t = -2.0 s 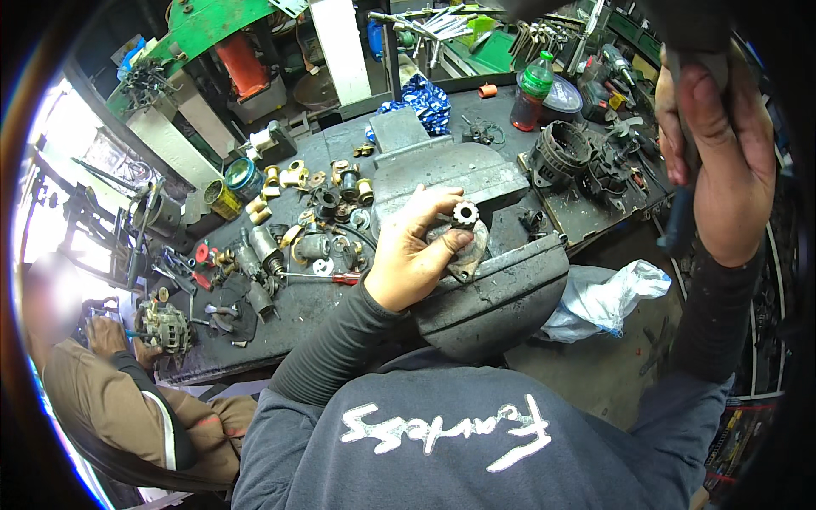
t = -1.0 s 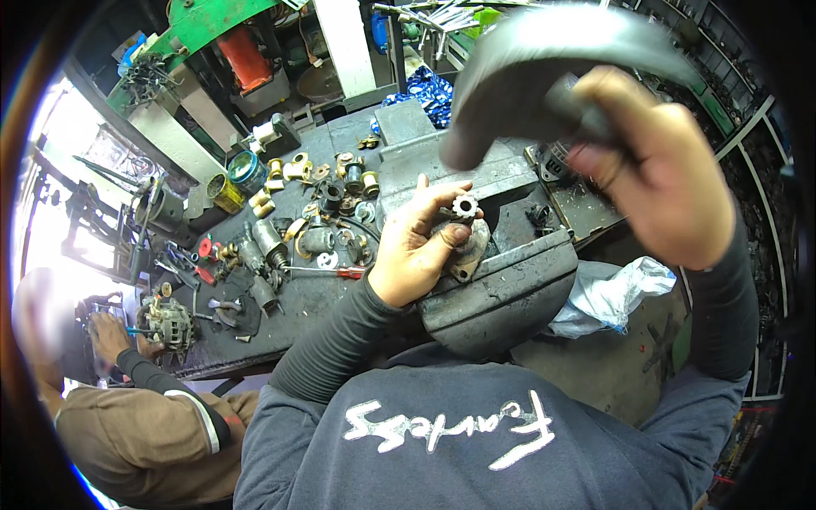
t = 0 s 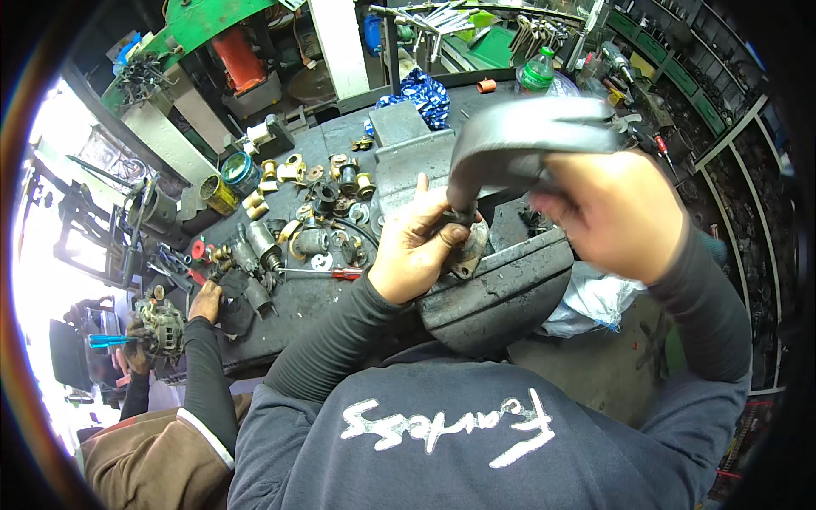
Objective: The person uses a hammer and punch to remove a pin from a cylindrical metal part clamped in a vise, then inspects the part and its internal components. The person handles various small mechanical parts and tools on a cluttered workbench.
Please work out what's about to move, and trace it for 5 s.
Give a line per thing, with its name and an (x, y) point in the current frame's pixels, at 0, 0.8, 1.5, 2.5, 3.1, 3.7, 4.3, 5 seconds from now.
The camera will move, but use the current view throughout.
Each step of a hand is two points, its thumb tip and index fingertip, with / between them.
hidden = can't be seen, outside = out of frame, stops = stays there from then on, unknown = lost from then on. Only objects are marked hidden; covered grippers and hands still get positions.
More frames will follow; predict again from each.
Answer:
claw hammer with blue grip: (542, 153) (531, 141) (538, 154) (676, 93) (607, 67) (670, 160) (600, 271) (568, 331)
fluted steel punch: (460, 217) (465, 214) (469, 212) (466, 208) (461, 209) (486, 209) hidden hidden
left hand: (468, 232)/(469, 190) (468, 234)/(472, 204) (470, 231)/(471, 194) (470, 230)/(477, 208) (469, 231)/(472, 206) (472, 232)/(479, 187) (510, 207)/(502, 180) (479, 214)/(484, 195)
right hand: (562, 174)/(564, 129) (563, 178)/(563, 132) (564, 180)/(564, 140) (587, 171)/(584, 119) (611, 144)/(607, 90) (722, 152)/(691, 126) (634, 197)/(619, 198) (623, 240)/(610, 231)

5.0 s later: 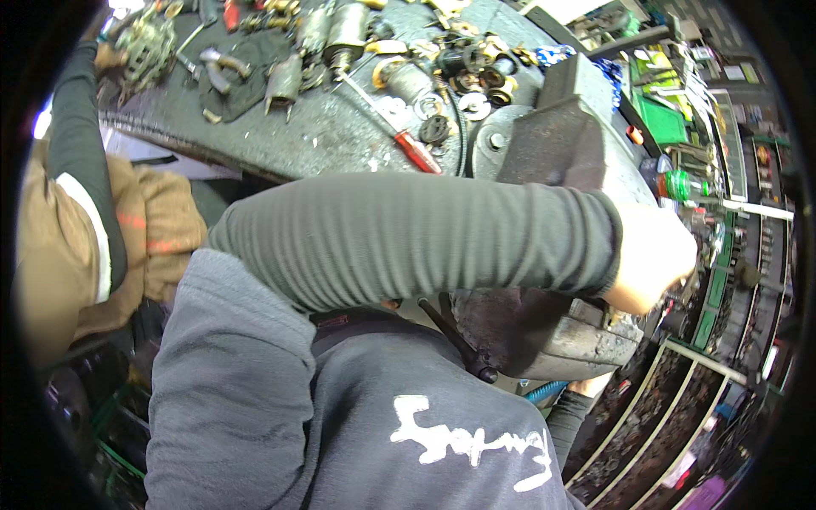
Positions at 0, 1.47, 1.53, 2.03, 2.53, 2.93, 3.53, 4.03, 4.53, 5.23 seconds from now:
claw hammer with blue grip: (551, 390) (601, 266) stops
fluted steel punch: hidden (311, 140) (314, 138) (330, 124) (318, 145) stops
small round brass plate: hidden hidden hidden hidden hidden hidden hidden hidden (440, 169) (370, 28)
left hand: (650, 286)/(659, 273) (310, 112)/(312, 105) (312, 115)/(313, 105) (351, 117)/(350, 102) (509, 222)/(502, 195) (520, 269)/(542, 219) (539, 290)/(553, 227) (532, 279)/(543, 220) (451, 190)/(437, 147) (390, 35)/(379, 18)
right hand: (614, 351)/(609, 334) (591, 209)/(596, 194) (597, 219)/(602, 205) (510, 301)/(507, 288) (464, 319)/(462, 308) (468, 356)/(466, 349) (471, 372)/(470, 367) (470, 374)/(468, 370) (454, 365)/(454, 361) (416, 333)/(424, 329)

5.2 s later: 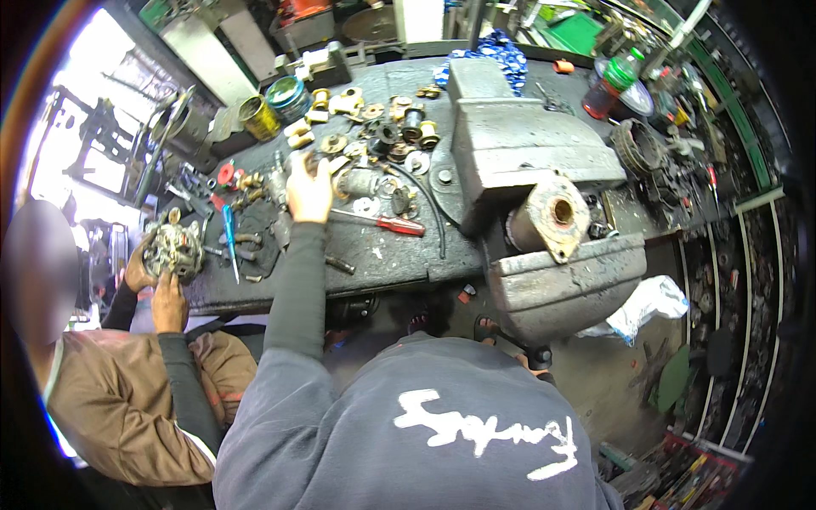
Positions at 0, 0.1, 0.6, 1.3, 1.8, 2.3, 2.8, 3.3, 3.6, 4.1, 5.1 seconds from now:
flanged cylindrical metal housing: (549, 217) (549, 217) (551, 211) (521, 209) (537, 187) (349, 241) (329, 295) (351, 251) (360, 215) (336, 241) (318, 268)
small round brass plate: (310, 164) (339, 166) hidden hidden hidden hidden hidden hidden hidden hidden hidden
dark steel vise handle: (533, 354) (529, 356) (512, 340) (497, 332) (484, 335) (514, 326) (535, 349) (535, 349) (535, 349) (535, 349) hidden
left hand: (324, 161)/(311, 153) (344, 185)/(337, 172) (500, 205)/(577, 198) (493, 204)/(559, 203) (488, 176)/(573, 151) (302, 269)/(351, 236) (296, 330)/(336, 278) (347, 272)/(333, 235) (359, 238)/(344, 207) (326, 237)/(320, 241) (284, 261)/(311, 250)
right hand: (506, 354)/(513, 347) (498, 350)/(503, 345) (478, 328)/(481, 326) (482, 335)/(484, 320) (446, 331)/(448, 322) (483, 330)/(489, 321) (450, 351)/(448, 339) (419, 353)/(414, 338) (426, 356)/(421, 341) (436, 360)/(430, 346) (356, 247)/(361, 244)

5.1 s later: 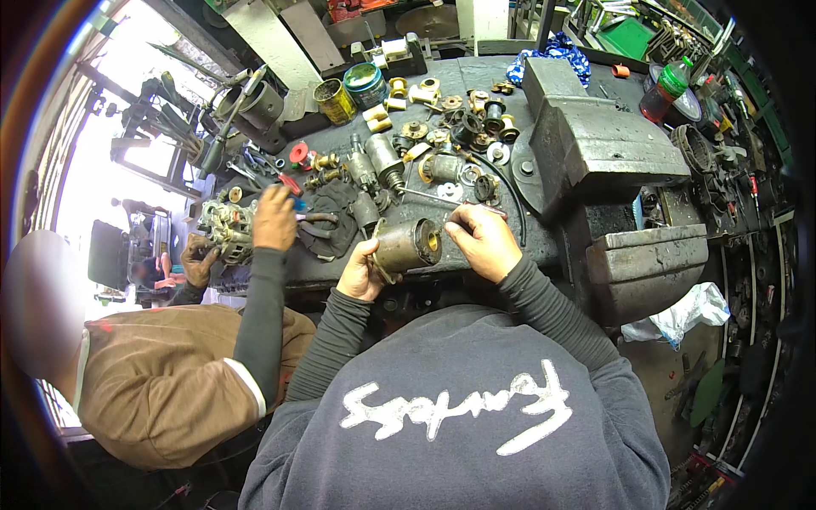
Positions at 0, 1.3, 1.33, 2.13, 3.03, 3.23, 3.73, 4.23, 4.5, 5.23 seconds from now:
flanged cylindrical metal housing: (400, 247) (411, 222) (412, 222) (388, 199) (393, 224) (415, 208) (430, 119) (463, 75) (465, 79) (479, 64)
black cylindrical coil with brass tip: (428, 241) (450, 224) (451, 224) (456, 234) (448, 215) stops
left hand: (369, 237)/(395, 230) (388, 213)/(398, 217) (391, 213)/(399, 216) (372, 201)/(363, 192) (359, 213)/(410, 205) (385, 190)/(420, 182) (433, 117)/(410, 109) (474, 72)/(454, 62) (470, 80)/(446, 53) (419, 207)/(412, 196)
right hand: (450, 225)/(452, 224) (462, 210)/(463, 220) (463, 209)/(463, 219) (470, 213)/(473, 216) (500, 256)/(502, 245) (507, 271)/(509, 262) (519, 286)/(521, 278) (507, 310)/(509, 301) (503, 313)/(505, 303) (513, 276)/(512, 266)

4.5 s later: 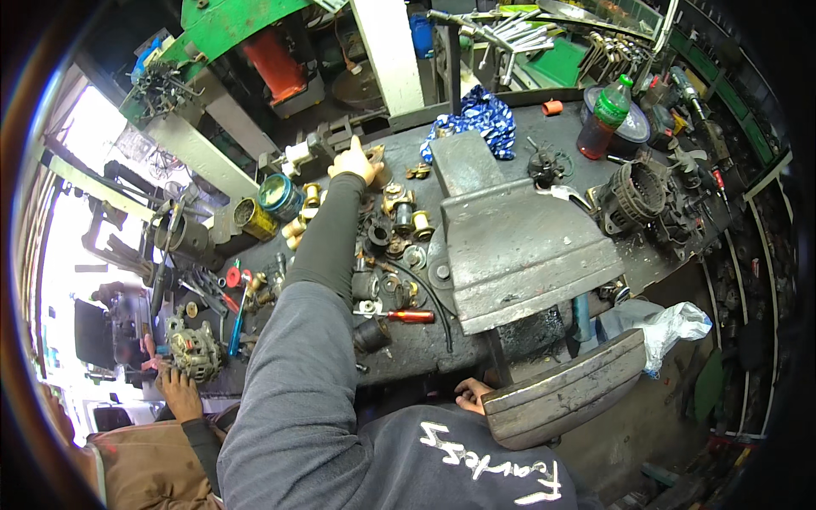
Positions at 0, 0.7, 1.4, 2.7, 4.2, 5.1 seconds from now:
flanged cylindrical metal housing: (376, 168) (388, 150) stops
steel solenoid with spring plunger: (298, 287) (298, 287) (298, 287) (305, 285) (317, 277) (301, 370)
left hand: (382, 167)/(355, 140) (343, 328)/(335, 317) (298, 296)/(290, 290) (325, 305)/(303, 300) (348, 281)/(332, 273) (339, 354)/(284, 340)
right hand: (452, 401)/(455, 387) (442, 384)/(441, 373) (477, 455)/(465, 424) (637, 416)/(632, 400) (615, 402)/(611, 384) (675, 372)/(672, 358)

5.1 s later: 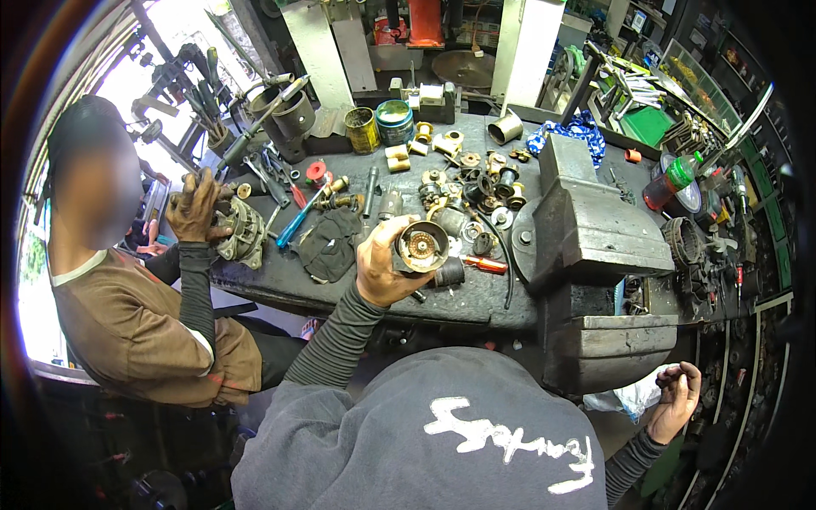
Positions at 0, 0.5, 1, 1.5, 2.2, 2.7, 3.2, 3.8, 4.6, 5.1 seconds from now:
steel solenoid with spring plunger: (420, 247) (394, 237) (386, 250) (401, 254) (401, 256) (411, 255) (404, 242) (406, 265) (417, 271) (406, 259)
left hand: (435, 261)/(406, 220) (424, 264)/(379, 212) (415, 276)/(369, 222) (427, 287)/(384, 226) (384, 229)/(396, 233) (393, 225)/(405, 233) (390, 227)/(399, 218) (392, 248)/(400, 237) (404, 243)/(425, 246) (394, 231)/(408, 233)
right hand: (684, 377)/(684, 365) (705, 403)/(706, 386) (693, 407)/(695, 391) (689, 410)/(690, 393) (690, 408)/(691, 392) (639, 443)/(640, 416) (504, 330)/(502, 297) (418, 310)/(420, 310) (437, 306)/(431, 325) (466, 291)/(444, 315)

